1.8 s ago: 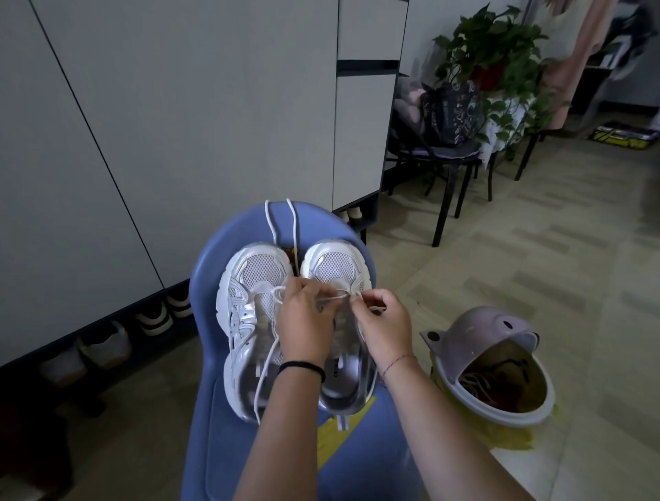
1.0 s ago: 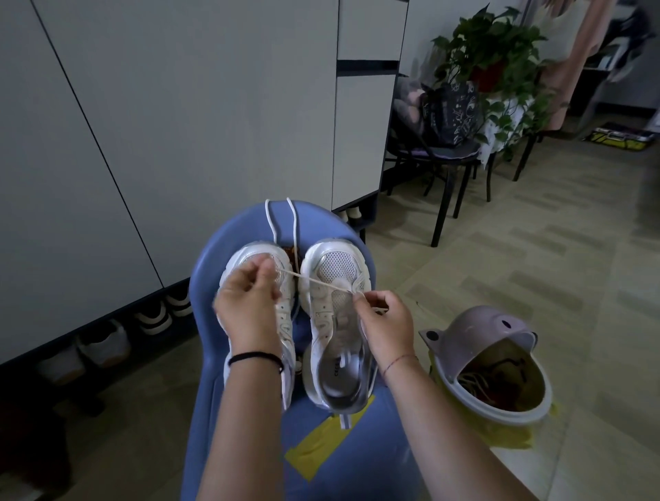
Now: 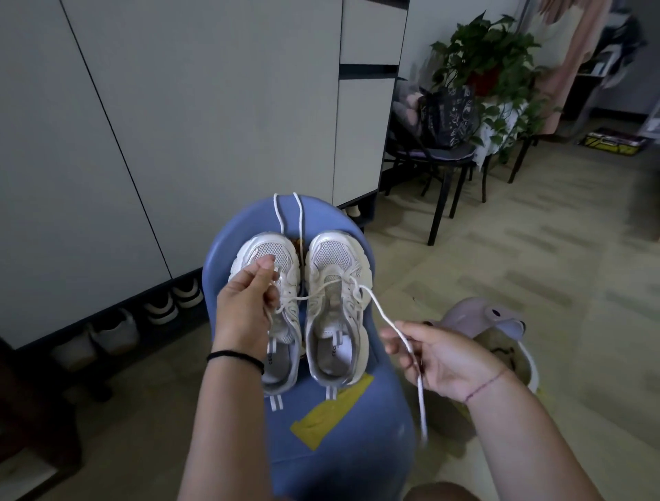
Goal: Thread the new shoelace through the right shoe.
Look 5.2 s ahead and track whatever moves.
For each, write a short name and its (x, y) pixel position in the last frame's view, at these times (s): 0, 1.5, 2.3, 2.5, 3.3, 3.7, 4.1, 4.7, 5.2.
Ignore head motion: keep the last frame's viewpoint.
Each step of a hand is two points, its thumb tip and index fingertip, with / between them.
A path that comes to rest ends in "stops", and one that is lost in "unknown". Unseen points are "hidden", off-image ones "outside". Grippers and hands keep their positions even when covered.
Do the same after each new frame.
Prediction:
white shoelace: (361, 288) (352, 312) (375, 336) (360, 333) (361, 293) (383, 291) (337, 314) (334, 307) (344, 285)
left hand: (269, 263)/(274, 258) (352, 298)/(343, 309) (348, 312)/(345, 309) (345, 309)/(345, 308) (347, 306)/(348, 320) (343, 304)/(343, 304) (319, 276)/(326, 259) (286, 287)/(289, 275) (323, 288)/(327, 275)
right hand: (389, 325)/(380, 338) (355, 307)/(360, 300) (385, 417)/(387, 429) (379, 403)/(387, 410) (357, 275)/(357, 286) (384, 275)/(380, 287) (328, 280)/(324, 292) (381, 263)/(367, 264) (351, 262)/(339, 263)

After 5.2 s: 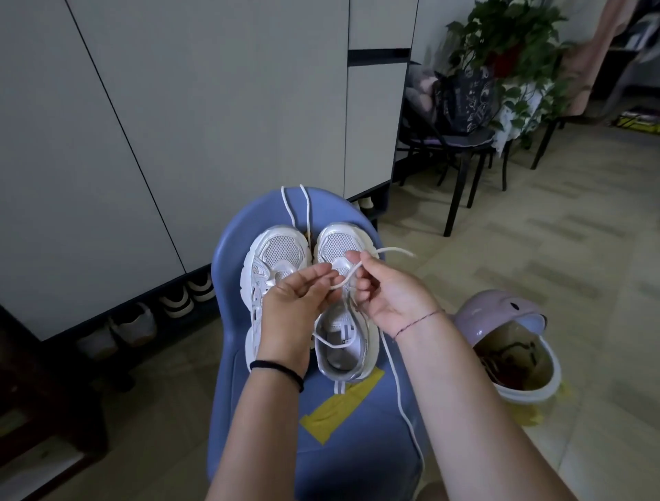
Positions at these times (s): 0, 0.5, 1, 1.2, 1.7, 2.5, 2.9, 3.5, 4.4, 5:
white shoelace: (349, 277) (374, 282) (378, 294) (348, 295) (347, 302) (343, 292) (342, 301) (341, 300) (341, 309) (333, 278)
left hand: (328, 280)/(332, 268) (333, 312)/(342, 300) (335, 294)/(320, 285) (333, 302)/(320, 278) (323, 270)/(325, 273) (327, 268)/(331, 262) (325, 271)/(331, 262) (330, 276)/(331, 265) (330, 274)/(331, 264) (317, 260)/(324, 263)
right hand: (357, 254)/(345, 255) (414, 233)/(403, 225) (379, 248)/(372, 250) (342, 264)/(337, 267) (342, 268)/(340, 271) (346, 269)/(344, 271) (344, 271)/(338, 266) (337, 275)/(332, 270) (347, 274)/(334, 270) (348, 271)/(336, 272)

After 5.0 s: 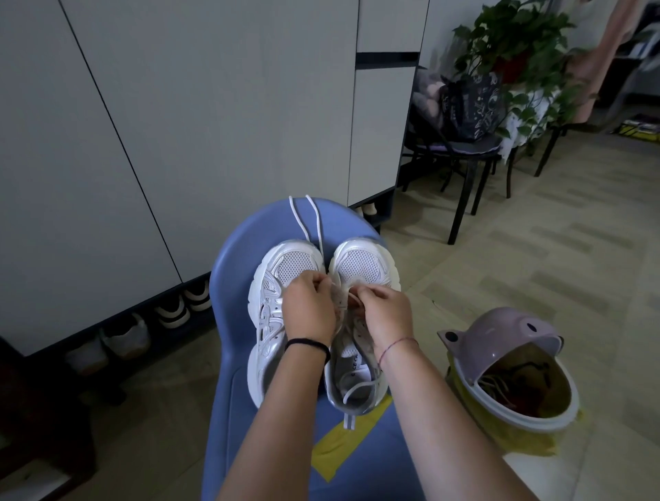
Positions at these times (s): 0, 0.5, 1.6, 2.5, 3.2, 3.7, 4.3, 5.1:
white mesh sneaker: (355, 324) (360, 327) (359, 324) (391, 332) (390, 330) (380, 332) (357, 325) (362, 333)
white shoelace: (342, 300) (330, 285) (341, 301) (330, 276) (327, 277) (347, 286) (319, 290) (393, 316)
left hand: (324, 277)/(332, 282) (246, 263)/(258, 263) (331, 286)/(335, 291) (244, 280)/(231, 270) (255, 267)/(263, 276) (344, 280)/(345, 296) (299, 291)/(305, 312) (323, 362)/(320, 383)
right hand: (357, 290)/(345, 292) (375, 283)/(367, 276) (372, 279)/(372, 283) (410, 276)/(398, 280) (409, 273)/(398, 277) (394, 276)/(384, 281) (368, 275)/(364, 279) (408, 299)/(392, 345)

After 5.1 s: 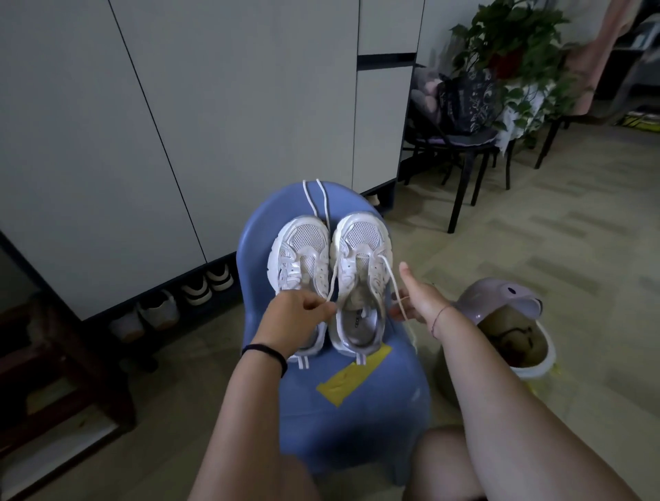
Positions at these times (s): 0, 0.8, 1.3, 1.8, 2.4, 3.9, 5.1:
white shoelace: (388, 271) (371, 344) (369, 345) (378, 336) (387, 314) (372, 296) (343, 246)
left hand: (332, 303)/(330, 319) (360, 364)/(363, 373) (352, 336)/(351, 348) (359, 330)/(359, 344) (379, 330)/(384, 344) (357, 317)/(369, 324) (343, 254)/(337, 255)
right hand: (401, 260)/(388, 299) (367, 304)/(361, 332) (376, 309)/(371, 321) (386, 330)/(384, 338) (414, 281)/(404, 286) (391, 261)/(399, 278) (360, 265)/(353, 266)

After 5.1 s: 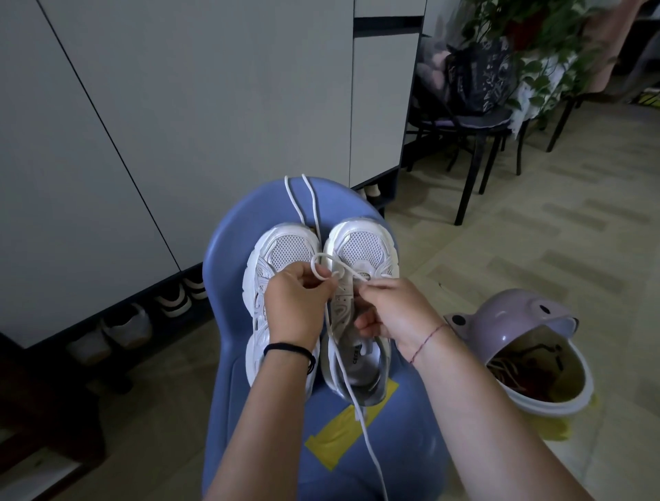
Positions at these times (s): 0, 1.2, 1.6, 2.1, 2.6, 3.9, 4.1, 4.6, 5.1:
white shoelace: (336, 264) (335, 265) (337, 266) (337, 272) (336, 286) (346, 284) (348, 287) (381, 287) (344, 283)
left hand: (336, 275)/(328, 277) (328, 280)/(330, 282) (340, 281)/(336, 278) (352, 305)/(334, 286) (341, 299)/(341, 305) (335, 292)/(337, 306) (336, 292)/(339, 306) (333, 293)/(336, 310) (335, 289)/(339, 304)
right hand: (359, 287)/(348, 292) (354, 286)/(345, 286) (358, 300)/(337, 289) (349, 294)/(344, 295) (351, 290)/(342, 299) (350, 291)/(340, 289) (357, 288)/(350, 297) (443, 289)/(438, 288) (351, 288)/(340, 289)

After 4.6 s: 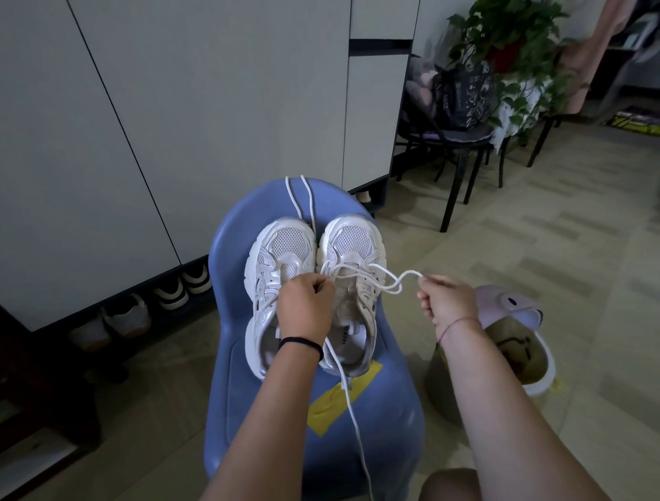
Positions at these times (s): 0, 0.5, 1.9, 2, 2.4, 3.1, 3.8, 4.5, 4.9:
white shoelace: (369, 277) (336, 272) (340, 278) (345, 281) (357, 282) (361, 296) (352, 307) (347, 296) (359, 273)
left hand: (327, 278)/(329, 294) (328, 276)/(331, 289) (329, 275)/(332, 285) (328, 275)/(332, 286) (327, 282)/(330, 295) (319, 266)/(319, 256) (342, 272)/(340, 261) (361, 284)/(367, 294) (355, 279)/(360, 291)
right hand: (422, 279)/(418, 278) (342, 275)/(332, 277) (346, 282)/(342, 287) (357, 284)/(355, 287) (376, 289)/(375, 298) (365, 301)/(365, 313) (338, 308)/(338, 312) (357, 268)/(353, 275) (353, 274)/(345, 285)

